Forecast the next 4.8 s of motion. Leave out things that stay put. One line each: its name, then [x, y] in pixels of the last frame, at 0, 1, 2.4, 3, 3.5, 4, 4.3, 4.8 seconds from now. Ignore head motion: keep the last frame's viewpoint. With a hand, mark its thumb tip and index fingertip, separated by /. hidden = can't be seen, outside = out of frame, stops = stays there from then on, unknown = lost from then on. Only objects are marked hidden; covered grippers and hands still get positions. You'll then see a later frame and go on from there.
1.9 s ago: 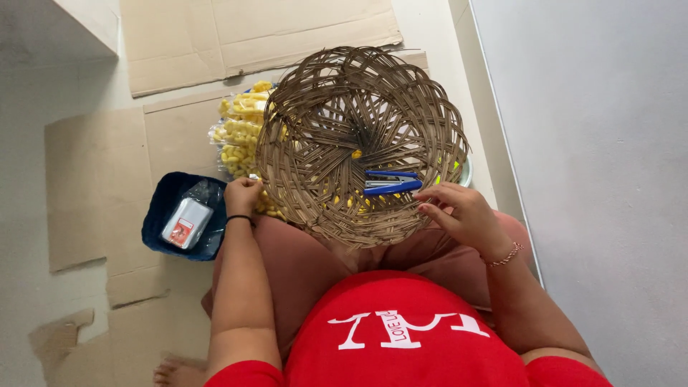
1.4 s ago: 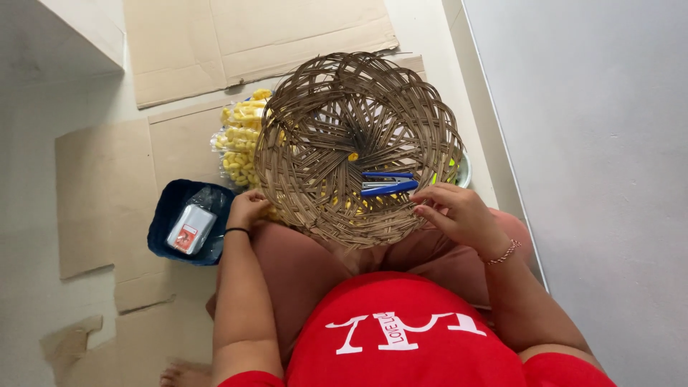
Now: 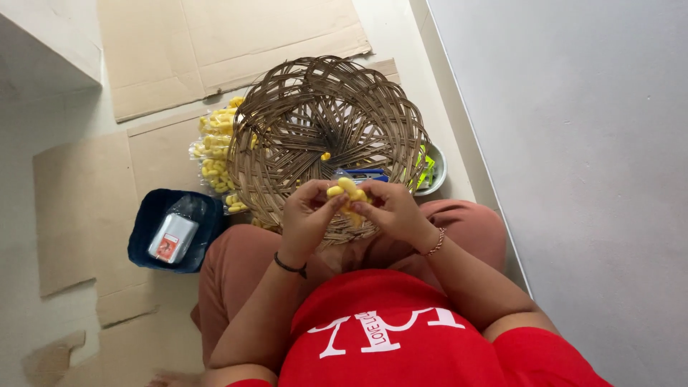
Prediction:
clear packet of yellow snacks: [348, 198] [340, 183] [345, 205] [349, 210] [356, 204] [363, 227] [354, 229] [362, 220]
left hand: [348, 199]/[341, 187] [346, 192]/[335, 164] [338, 193]/[341, 178] [348, 197]/[349, 193] [369, 211]/[358, 204] [363, 220]/[368, 211] [353, 213]/[366, 202] [363, 222]/[362, 207]
right hand: [351, 209]/[350, 197] [342, 219]/[345, 173] [349, 212]/[355, 197] [348, 220]/[357, 207] [370, 205]/[370, 173] [393, 216]/[367, 182] [371, 220]/[367, 216] [370, 202]/[373, 202]

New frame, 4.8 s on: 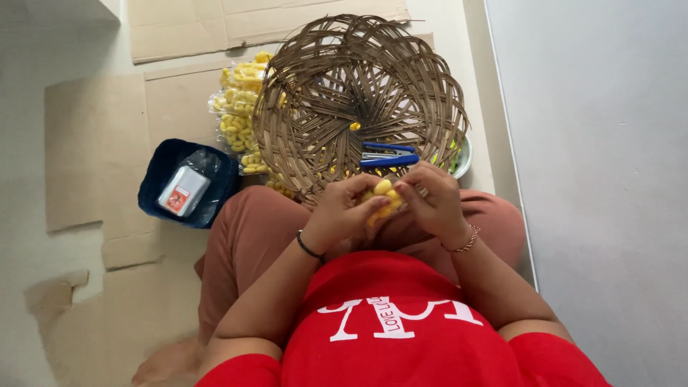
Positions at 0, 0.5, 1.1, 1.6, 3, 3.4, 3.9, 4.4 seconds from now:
blue stapler: [389, 156] [389, 156] [389, 156] [389, 156] hidden hidden [373, 160] [400, 163]
clear packet of yellow snacks: [384, 201] [392, 189] [261, 162] [276, 147] [366, 159] [362, 161] [333, 164] [349, 166]
left hand: [385, 204]/[385, 188] [338, 189]/[324, 163] [250, 154]/[245, 149] [266, 136]/[262, 132] [366, 157]/[358, 148] [372, 156]/[364, 141] [354, 159]/[350, 150] [365, 170]/[366, 163]
right hand: [396, 183]/[398, 184] [418, 176]/[414, 175] [410, 175]/[405, 167] [398, 170]/[397, 152] [374, 162]/[372, 158] [369, 168]/[369, 159] [373, 176]/[374, 147] [387, 187]/[395, 149]

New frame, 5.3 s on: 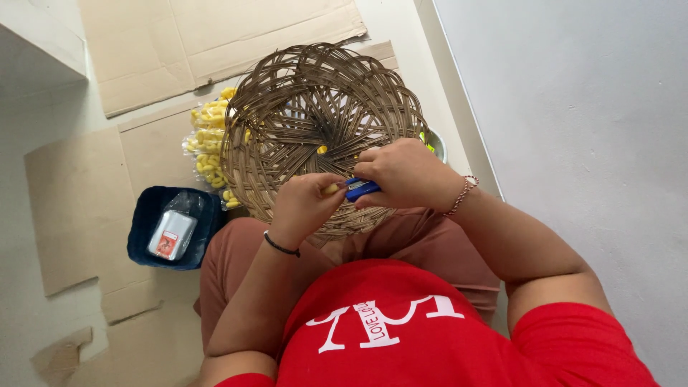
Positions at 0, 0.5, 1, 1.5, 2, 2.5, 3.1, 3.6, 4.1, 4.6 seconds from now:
clear packet of yellow snacks: [331, 189] [333, 192] [335, 190] [336, 188] [328, 187] [335, 186] [339, 191] [338, 188] [331, 180] [304, 154]
left hand: [341, 194]/[342, 184] [354, 209]/[348, 180] [349, 205]/[347, 182] [344, 197]/[347, 178] [340, 184]/[342, 178] [344, 186]/[347, 176] [348, 202]/[351, 174] [360, 200]/[353, 173] [336, 193]/[336, 166] [304, 151]/[299, 142]
right hand: [360, 208]/[371, 179] [363, 204]/[370, 178] [364, 204]/[370, 178] [357, 199]/[366, 177] [365, 203]/[370, 170] [363, 201]/[366, 171] [364, 199]/[368, 173] [363, 197]/[369, 173] [355, 189]/[364, 165] [355, 196]/[357, 166]

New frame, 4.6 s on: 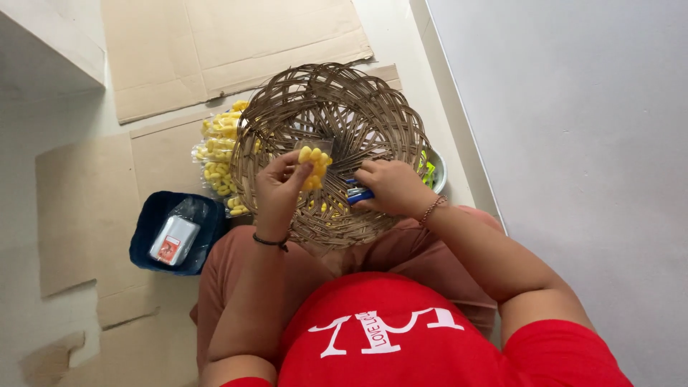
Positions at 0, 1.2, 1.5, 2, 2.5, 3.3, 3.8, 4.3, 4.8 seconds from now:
clear packet of yellow snacks: [313, 164] [348, 168] [344, 178] [322, 193] [228, 190] hidden hidden hidden hidden
clear packet of yellow snacks: hidden hidden hidden hidden hidden hidden [196, 145] [330, 187] [334, 180]
left hand: [313, 162]/[308, 153] [363, 181]/[338, 155] [346, 180]/[343, 165] [327, 192]/[314, 182] [237, 187]/[215, 184] [250, 154]/[248, 132] [214, 154]/[181, 127] [337, 195]/[346, 152] [317, 171]/[323, 163]
right hand: [359, 208]/[362, 180] [354, 180]/[360, 171] [347, 187]/[357, 164] [343, 214]/[344, 196] [389, 190]/[386, 172] [392, 187]/[387, 186] [387, 191]/[383, 188] [336, 189]/[341, 189] [346, 200]/[349, 175]

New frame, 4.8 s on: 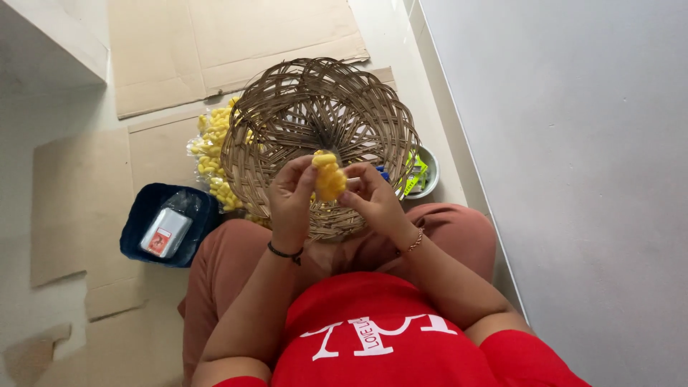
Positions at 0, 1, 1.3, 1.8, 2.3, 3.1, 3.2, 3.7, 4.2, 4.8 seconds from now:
blue stapler: [378, 174] [378, 174] [378, 174] [378, 174] [378, 174] [378, 174] [378, 174] [351, 182] [372, 171] [383, 169]
clear packet of yellow snacks: [328, 176] [343, 196] [342, 195] [332, 196] [333, 196] [321, 196] [311, 192] [306, 186] [315, 188] [335, 194]
left hand: [312, 167]/[317, 158] [344, 186]/[346, 184] [344, 186]/[344, 183] [347, 199]/[344, 188] [345, 202]/[342, 189] [333, 200]/[332, 188] [324, 195]/[322, 184] [320, 190]/[316, 180] [329, 193]/[327, 183] [348, 201]/[346, 190]
right hand: [340, 197]/[343, 171] [349, 189]/[350, 189] [347, 195]/[350, 191] [353, 191]/[351, 190] [354, 190]/[352, 193] [349, 190]/[347, 182] [341, 202]/[345, 170] [353, 196]/[351, 166] [363, 194]/[362, 161] [364, 188]/[358, 162]

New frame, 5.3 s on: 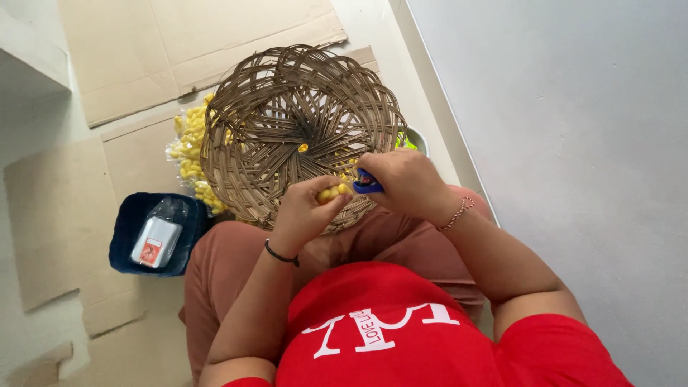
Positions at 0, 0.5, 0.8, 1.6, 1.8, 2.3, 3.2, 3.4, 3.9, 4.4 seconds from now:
blue stapler: [368, 181] [381, 186] [381, 194] [432, 148] [433, 149] [399, 172] [373, 181] [369, 190] [359, 192] [357, 193]
clear packet of yellow snacks: [333, 192] [334, 193] [338, 208] [330, 199] [326, 196] [323, 189] [323, 191] [325, 192] stops
right hand: [370, 188]/[363, 169] [372, 199]/[368, 177] [371, 204]/[362, 180] [428, 159]/[432, 141] [434, 160]/[436, 143] [381, 191]/[384, 162] [368, 208]/[371, 169] [364, 217]/[359, 176] [362, 215]/[357, 184] [360, 212]/[357, 186]

